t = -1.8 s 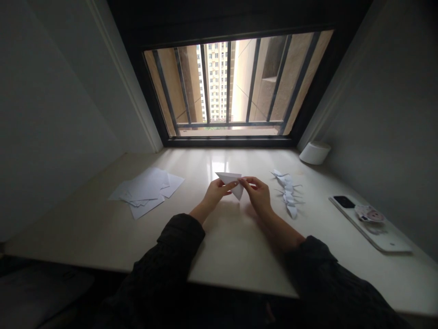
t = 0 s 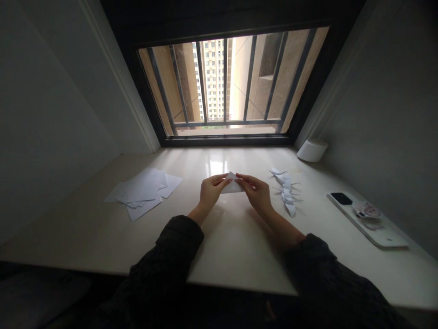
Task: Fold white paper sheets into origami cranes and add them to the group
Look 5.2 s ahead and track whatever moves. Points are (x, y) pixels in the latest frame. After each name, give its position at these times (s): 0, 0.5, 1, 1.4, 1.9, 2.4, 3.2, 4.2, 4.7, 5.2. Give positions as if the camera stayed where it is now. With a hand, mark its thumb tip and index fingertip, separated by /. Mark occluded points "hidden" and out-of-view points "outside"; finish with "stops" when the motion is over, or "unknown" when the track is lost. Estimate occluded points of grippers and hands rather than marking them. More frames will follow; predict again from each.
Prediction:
left hand: (232, 179)/(230, 174) (231, 179)/(230, 175) (232, 181)/(230, 179) (226, 175)/(226, 176) (231, 179)/(231, 180) (225, 175)/(225, 177) (221, 171)/(226, 176) (238, 189)/(236, 191) (236, 189)/(234, 191) (232, 188)/(229, 190)
right hand: (239, 180)/(237, 175) (239, 181)/(237, 174) (237, 184)/(235, 178) (236, 182)/(245, 168) (233, 182)/(233, 185) (234, 184)/(234, 190) (234, 184)/(236, 191) (243, 177)/(247, 183) (252, 171)/(252, 182) (264, 170)/(253, 171)

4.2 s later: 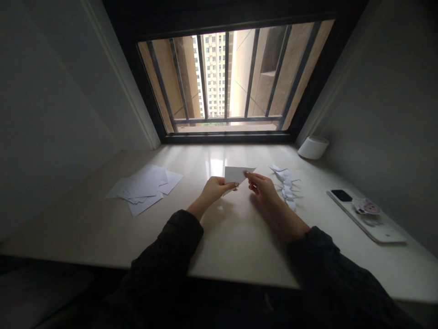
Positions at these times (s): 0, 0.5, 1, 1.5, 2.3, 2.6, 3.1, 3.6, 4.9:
folded white paper: (235, 175) (235, 175) (232, 175) (232, 173) (232, 169) (233, 168) (229, 172) stops
left hand: (239, 185)/(236, 187) (237, 185)/(234, 187) (233, 184)/(230, 187) (231, 179)/(222, 167) (233, 176)/(232, 179) (233, 175)/(232, 180) (215, 163)/(215, 166) (206, 162)/(209, 168) (228, 170)/(228, 160)
right hand: (244, 173)/(247, 180) (253, 167)/(253, 178) (265, 166)/(254, 168) (238, 181)/(240, 185) (234, 183)/(234, 182) (234, 182)/(233, 187) (229, 187)/(231, 193) stops

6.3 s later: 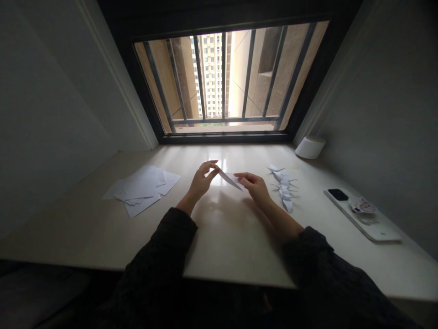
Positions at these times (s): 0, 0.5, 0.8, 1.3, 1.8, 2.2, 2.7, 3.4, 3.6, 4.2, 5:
folded white paper: (230, 179) (224, 168) (224, 167) (229, 168) (230, 166) (233, 166) (233, 167) (230, 178) (231, 178) stops
left hand: (219, 169)/(219, 170) (207, 163)/(207, 167) (205, 162)/(205, 167) (213, 166)/(211, 168) (214, 167)/(210, 169) (217, 170)/(214, 172) (218, 169)/(216, 166) (230, 176)/(229, 169) stops
right hand: (239, 180)/(236, 176) (237, 179)/(237, 170) (239, 175)/(236, 176) (243, 172)/(241, 174) (244, 172)/(243, 175) (248, 170)/(247, 172) (248, 170)/(250, 169) (237, 177)/(236, 170) stops

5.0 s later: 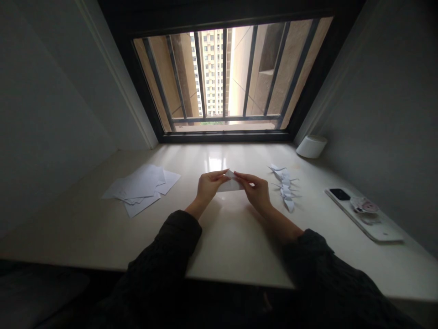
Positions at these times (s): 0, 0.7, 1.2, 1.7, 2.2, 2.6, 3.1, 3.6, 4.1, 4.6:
folded white paper: (230, 182) (232, 176) (231, 177) (232, 177) (237, 171) (235, 171) (231, 173) (226, 171) (232, 178) (236, 173)
left hand: (231, 178)/(228, 170) (228, 174)/(225, 172) (226, 174)/(226, 175) (226, 172)/(223, 178) (236, 179)/(235, 178) (236, 182)/(235, 185) (232, 181)/(231, 185) (226, 179)/(223, 183) (228, 181)/(223, 174) (233, 179)/(232, 181)
right hand: (238, 178)/(236, 173) (232, 179)/(233, 181) (233, 180)/(234, 186) (231, 182)/(233, 187) (236, 178)/(238, 184) (238, 177)/(240, 184) (245, 171)/(247, 179) (248, 169)/(241, 176) (232, 186)/(234, 190) (235, 182)/(234, 184)

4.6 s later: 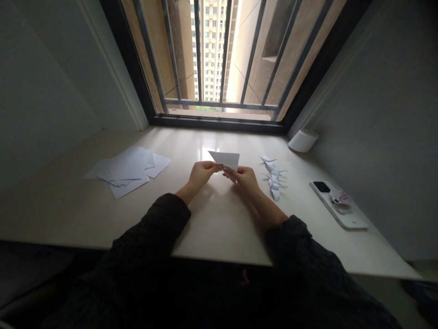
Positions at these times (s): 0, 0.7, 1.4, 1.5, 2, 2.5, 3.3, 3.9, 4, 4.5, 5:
folded white paper: (228, 160) (226, 163) (220, 165) (220, 164) (220, 164) (220, 165) (222, 167) (222, 170) (223, 171) (226, 169) (231, 160)
left hand: (224, 166)/(223, 168) (210, 153)/(209, 156) (201, 153)/(203, 159) (200, 152)/(203, 159) (200, 153)/(204, 156) (201, 153)/(204, 155) (220, 162)/(220, 158) (219, 162)/(219, 161) (220, 162)/(218, 163) (221, 163)/(221, 164) (218, 163)/(217, 162)
right hand: (225, 169)/(224, 172) (222, 170)/(223, 175) (219, 172)/(218, 177) (218, 172)/(218, 178) (217, 173)/(217, 177) (217, 173)/(217, 177) (218, 174)/(220, 177) (221, 168)/(220, 178) (230, 161)/(222, 178) (227, 168)/(228, 157) (237, 160)/(244, 154)

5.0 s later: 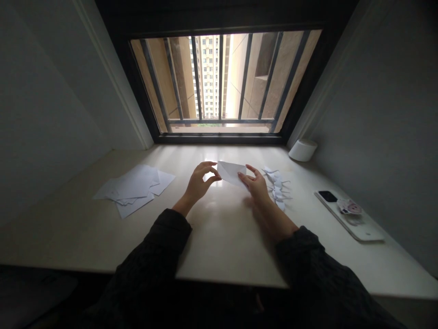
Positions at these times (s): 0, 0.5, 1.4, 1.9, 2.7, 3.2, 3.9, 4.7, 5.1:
folded white paper: (232, 174) (230, 175) (225, 167) (227, 167) (224, 176) (224, 177) (224, 179) (224, 176) (227, 177)
left hand: (220, 178)/(219, 176) (220, 179)/(221, 173) (211, 167)/(208, 171) (214, 171)/(211, 173) (222, 176)/(219, 165) (223, 177)/(222, 169) (224, 178)/(222, 170) (219, 175)/(218, 169) (221, 175)/(221, 170)
right hand: (239, 173)/(245, 166) (238, 173)/(247, 163) (234, 174)/(232, 176) (239, 171)/(239, 171) (232, 176)/(235, 168) (231, 177)/(234, 170) (232, 176)/(234, 170) (228, 178)/(229, 176) (225, 179)/(227, 186)

